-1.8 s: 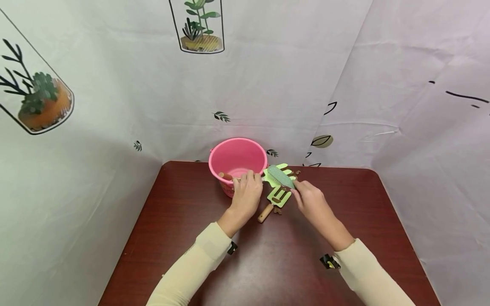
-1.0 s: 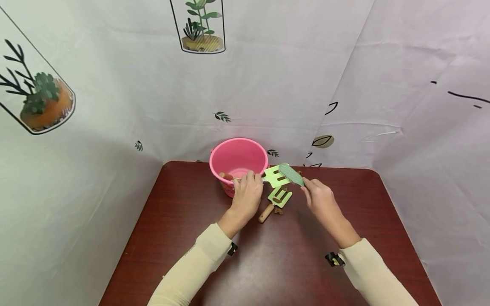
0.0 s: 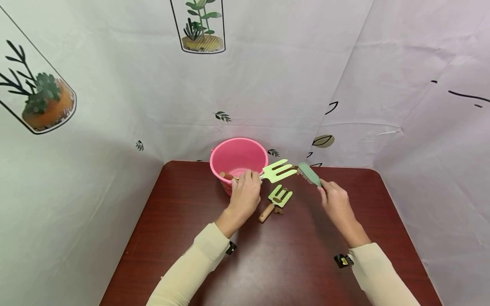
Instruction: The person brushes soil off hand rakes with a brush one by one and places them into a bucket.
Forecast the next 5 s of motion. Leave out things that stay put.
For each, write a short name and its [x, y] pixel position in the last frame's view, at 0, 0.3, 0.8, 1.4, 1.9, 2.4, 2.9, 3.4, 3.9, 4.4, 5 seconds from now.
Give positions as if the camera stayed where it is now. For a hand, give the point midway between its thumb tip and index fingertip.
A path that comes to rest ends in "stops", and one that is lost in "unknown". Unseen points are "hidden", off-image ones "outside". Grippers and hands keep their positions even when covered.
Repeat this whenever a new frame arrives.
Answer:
green scrub brush: [315, 179] [322, 178] [326, 175] [322, 176] [308, 183] [293, 188] [292, 187] [300, 184] [310, 182] [305, 181] [293, 184]
light green hand rake with wooden handle: [265, 174] [266, 178] [270, 184] [267, 188] stops
left hand: [254, 182] [256, 185] [258, 189] [258, 193] stops
right hand: [319, 184] [326, 183] [330, 180] [325, 181] [311, 188] [296, 193] [295, 194] [303, 189] [314, 187] [309, 186] [297, 188]

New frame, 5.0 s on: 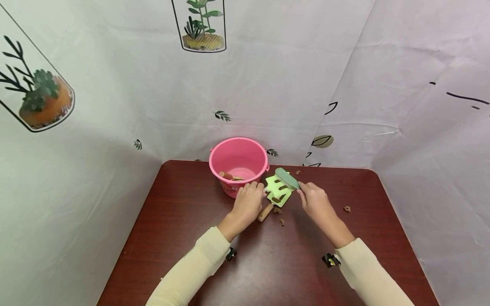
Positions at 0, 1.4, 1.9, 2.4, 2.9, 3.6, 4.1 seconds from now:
green scrub brush: [293, 184] [293, 183] [294, 184] [302, 181] [310, 180] [321, 185] [326, 189]
light green hand rake with wooden handle: [268, 190] [268, 190] [269, 190] [268, 190] [264, 183] [243, 165] [233, 161]
left hand: [260, 194] [260, 194] [261, 195] [260, 194] [255, 188] [234, 173] [226, 170]
right hand: [296, 188] [297, 188] [297, 188] [305, 186] [313, 185] [324, 190] [330, 194]

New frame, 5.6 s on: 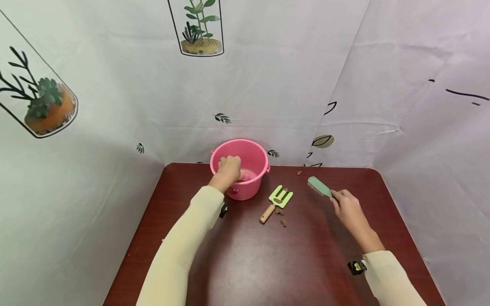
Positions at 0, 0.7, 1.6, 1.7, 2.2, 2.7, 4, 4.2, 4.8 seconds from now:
green scrub brush: [326, 191] [327, 192] [336, 186] [337, 186] [338, 184] [336, 188] [330, 192] stops
left hand: [239, 174] [237, 174] [236, 172] [235, 170] [241, 162] [253, 181] [267, 213] stops
right hand: [331, 196] [331, 196] [342, 191] [342, 191] [343, 189] [341, 193] [335, 199] stops

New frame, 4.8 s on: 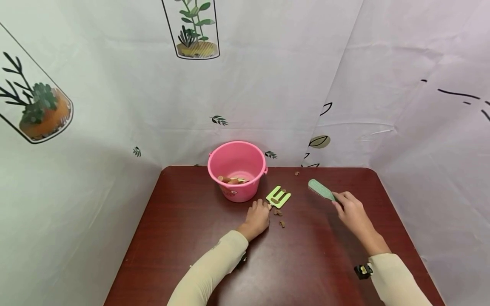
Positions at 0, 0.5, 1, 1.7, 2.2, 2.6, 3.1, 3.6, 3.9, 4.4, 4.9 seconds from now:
green scrub brush: [328, 194] [327, 194] [329, 195] [327, 193] [319, 191] [310, 191] [296, 190] [293, 190] [300, 187] [305, 186] [311, 185]
light green hand rake with wooden handle: [272, 204] [270, 202] [268, 202] [270, 201] [272, 196] [274, 192] [274, 187] [273, 188] [272, 187] stops
left hand: [263, 214] [264, 209] [260, 205] [263, 205] [264, 201] [265, 196] [265, 192] [264, 193] stops
right hand: [332, 199] [332, 199] [333, 200] [331, 199] [324, 197] [313, 197] [298, 196] [297, 196] [304, 193] [309, 192] [314, 190]

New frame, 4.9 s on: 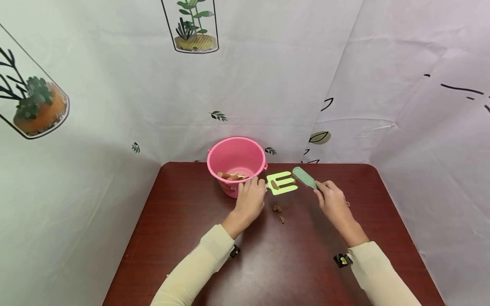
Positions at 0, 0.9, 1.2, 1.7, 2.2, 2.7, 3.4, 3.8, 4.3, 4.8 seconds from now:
green scrub brush: [311, 182] [293, 188] [292, 189] [300, 186] [307, 186] [317, 184] [289, 189] [292, 189] [298, 186] [306, 186]
right hand: [314, 186] [296, 193] [295, 194] [304, 191] [311, 192] [321, 190] [294, 195] [296, 194] [301, 192] [310, 192]

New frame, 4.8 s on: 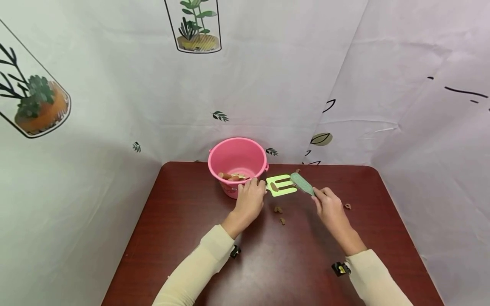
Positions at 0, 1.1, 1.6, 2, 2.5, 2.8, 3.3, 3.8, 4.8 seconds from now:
green scrub brush: [308, 188] [289, 188] [293, 190] [296, 189] [307, 186] [313, 187] [309, 185] [289, 188] [294, 189]
right hand: [312, 193] [294, 193] [296, 195] [301, 193] [312, 192] [317, 193] [312, 189] [292, 193] [298, 194]

